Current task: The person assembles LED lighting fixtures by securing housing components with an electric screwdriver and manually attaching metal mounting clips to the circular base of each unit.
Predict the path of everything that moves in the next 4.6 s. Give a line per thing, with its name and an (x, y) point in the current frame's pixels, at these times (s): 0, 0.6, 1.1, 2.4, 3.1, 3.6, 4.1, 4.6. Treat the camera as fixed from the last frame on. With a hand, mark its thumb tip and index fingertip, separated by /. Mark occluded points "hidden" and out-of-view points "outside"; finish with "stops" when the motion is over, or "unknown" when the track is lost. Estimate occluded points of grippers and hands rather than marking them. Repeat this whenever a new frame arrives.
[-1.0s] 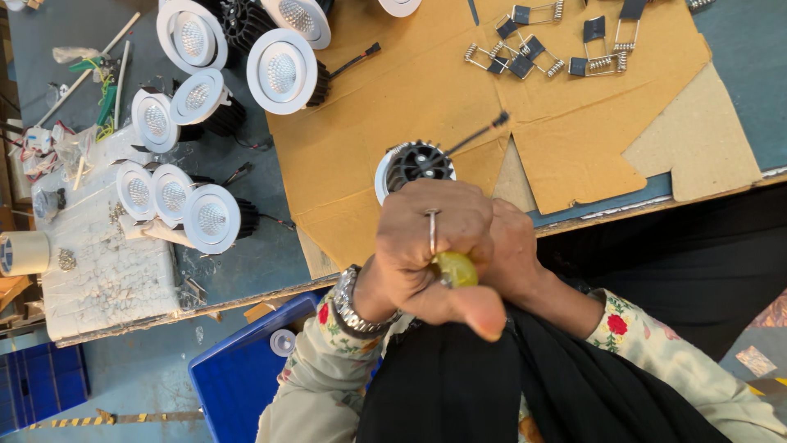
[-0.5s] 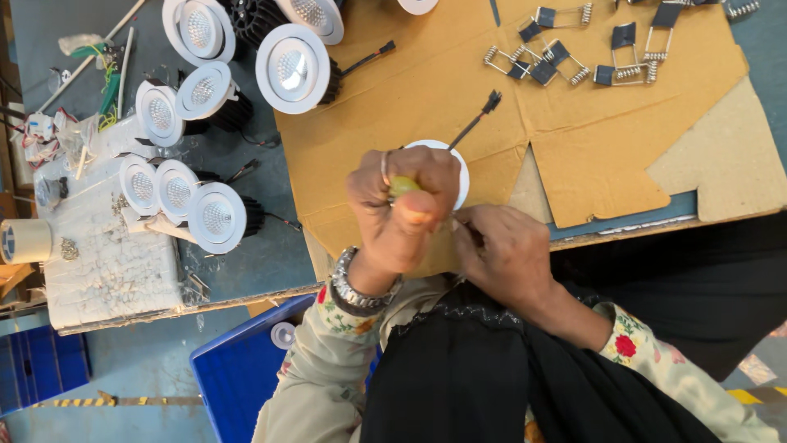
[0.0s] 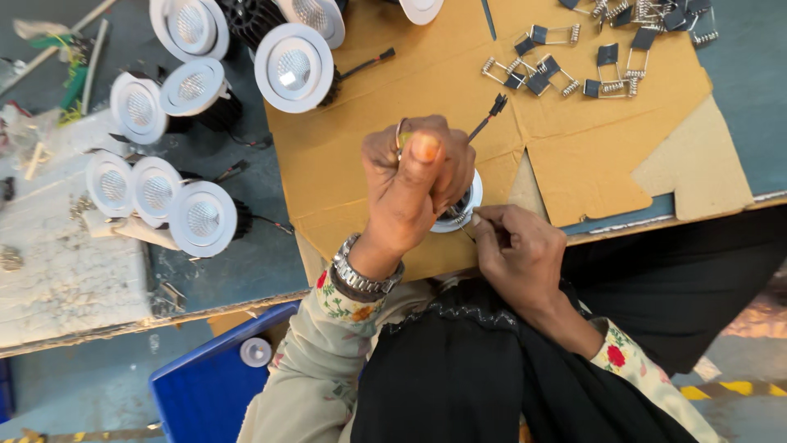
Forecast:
yellow-handled screwdriver: (408, 145) (429, 159) (431, 170) (467, 186) (486, 162) (412, 106) (394, 99) (394, 99)
white LED downlight with black heat sink: (444, 194) (444, 194) (444, 194) (444, 194) (444, 194) (444, 194) (485, 165) (468, 177)
metal spring clip: (473, 218) (467, 221) hidden hidden hidden (468, 234) (512, 204) (508, 202)
left hand: (424, 146)/(431, 188) (427, 166)/(434, 201) (428, 177)/(432, 200) (498, 184)/(479, 203) (532, 183)/(493, 206) (476, 134)/(429, 112) (505, 191)/(486, 123) (499, 177)/(471, 131)
right hand: (478, 216)/(483, 215) (474, 213)/(481, 217) (474, 231)/(480, 230) (493, 242)/(500, 244) (488, 250)/(491, 247) (478, 245)/(482, 235) (514, 210)/(521, 213) (515, 199)/(518, 195)

